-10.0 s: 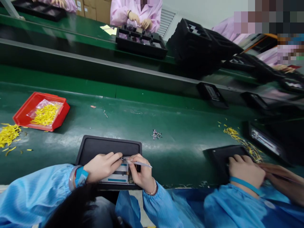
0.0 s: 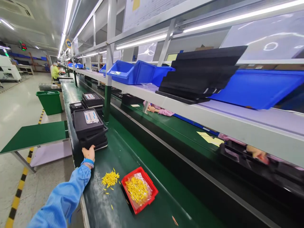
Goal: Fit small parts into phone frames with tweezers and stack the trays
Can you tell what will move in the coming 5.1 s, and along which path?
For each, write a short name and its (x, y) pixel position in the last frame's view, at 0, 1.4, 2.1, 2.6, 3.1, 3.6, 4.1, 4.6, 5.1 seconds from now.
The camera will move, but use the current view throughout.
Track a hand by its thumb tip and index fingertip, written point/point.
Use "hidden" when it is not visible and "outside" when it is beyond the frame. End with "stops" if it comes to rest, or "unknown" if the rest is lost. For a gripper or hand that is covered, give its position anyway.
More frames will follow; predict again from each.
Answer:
silver tweezers: hidden hidden outside outside outside outside outside (150, 186) (151, 191)
black tray with a phone frame: hidden (108, 131) outside stops

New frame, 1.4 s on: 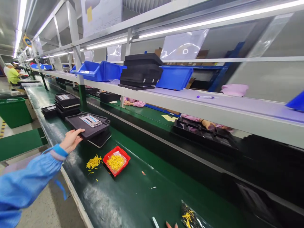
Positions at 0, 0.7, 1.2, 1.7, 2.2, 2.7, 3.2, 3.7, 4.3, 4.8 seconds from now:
silver tweezers: hidden outside (159, 188) (155, 195) (140, 189) (137, 178) (127, 156) (127, 158) (127, 161) (134, 159)
black tray with a phone frame: (87, 124) outside stops

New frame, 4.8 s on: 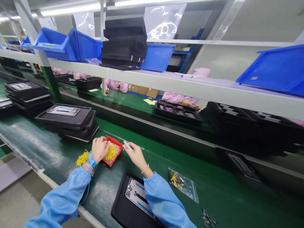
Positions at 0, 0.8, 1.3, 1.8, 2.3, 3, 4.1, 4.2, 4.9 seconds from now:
silver tweezers: (128, 146) (156, 178) (156, 193) (174, 198) (179, 203) (177, 208) (173, 215) (169, 213) (169, 215)
small phone part: hidden (148, 174) (148, 177) hidden hidden (154, 206) stops
left hand: (108, 144)/(108, 148) (150, 176)/(147, 174) (149, 178)/(144, 178) (143, 211)/(145, 219) (145, 207)/(147, 214) (147, 205)/(151, 209) (145, 207)/(148, 215) (143, 208)/(148, 216) (141, 203)/(147, 210)
right hand: (124, 147)/(123, 149) (152, 175)/(144, 181) (151, 190)/(150, 196) (174, 194)/(163, 196) (180, 197)/(168, 199) (166, 206)/(166, 205) (160, 210)/(161, 213) (160, 210)/(159, 213) (163, 211)/(160, 212)

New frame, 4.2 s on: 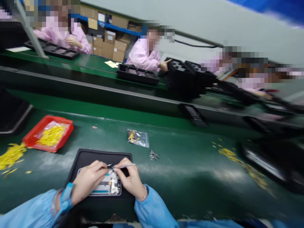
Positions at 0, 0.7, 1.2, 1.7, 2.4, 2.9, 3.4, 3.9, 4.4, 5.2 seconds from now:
silver tweezers: (123, 166) (122, 169) (127, 159) (126, 161) (124, 163) (120, 165) (121, 164) (122, 164) (125, 165) (123, 168)
left hand: (103, 172)/(109, 175) (100, 169)/(108, 171) (102, 174)/(109, 171) (103, 169)/(106, 169) (102, 168)/(104, 171) (101, 168)/(103, 172) (101, 169)/(105, 172) (94, 176)/(104, 173) (95, 175)/(103, 171) (97, 176)/(104, 173)
right hand: (116, 168)/(115, 170) (116, 169)/(114, 170) (119, 162)/(122, 157) (116, 165)/(121, 162) (114, 166)/(118, 164) (110, 168)/(111, 167) (111, 167)/(112, 166) (111, 167)/(113, 167) (113, 167)/(116, 168) (114, 168)/(113, 171)

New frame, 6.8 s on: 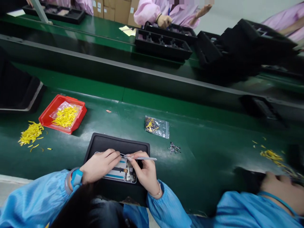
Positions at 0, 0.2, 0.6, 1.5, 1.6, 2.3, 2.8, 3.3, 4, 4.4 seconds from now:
silver tweezers: (142, 158) (140, 158) (145, 161) (141, 162) (141, 162) (153, 157) (151, 155) (153, 154) (144, 163) (145, 162)
left hand: (113, 161)/(120, 157) (113, 161)/(120, 157) (112, 161)/(120, 157) (111, 160)/(119, 157) (111, 160)/(119, 157) (112, 158)/(120, 156) (116, 154)/(121, 155) (108, 156)/(119, 156) (111, 161)/(117, 160) (109, 163)/(118, 161)
right hand: (130, 157)/(130, 159) (130, 157)/(130, 159) (133, 159)/(131, 161) (131, 159)/(131, 154) (131, 159)/(131, 155) (141, 155)/(147, 151) (139, 154)/(145, 149) (143, 154)/(148, 148) (130, 162)/(130, 162) (131, 161)/(131, 161)

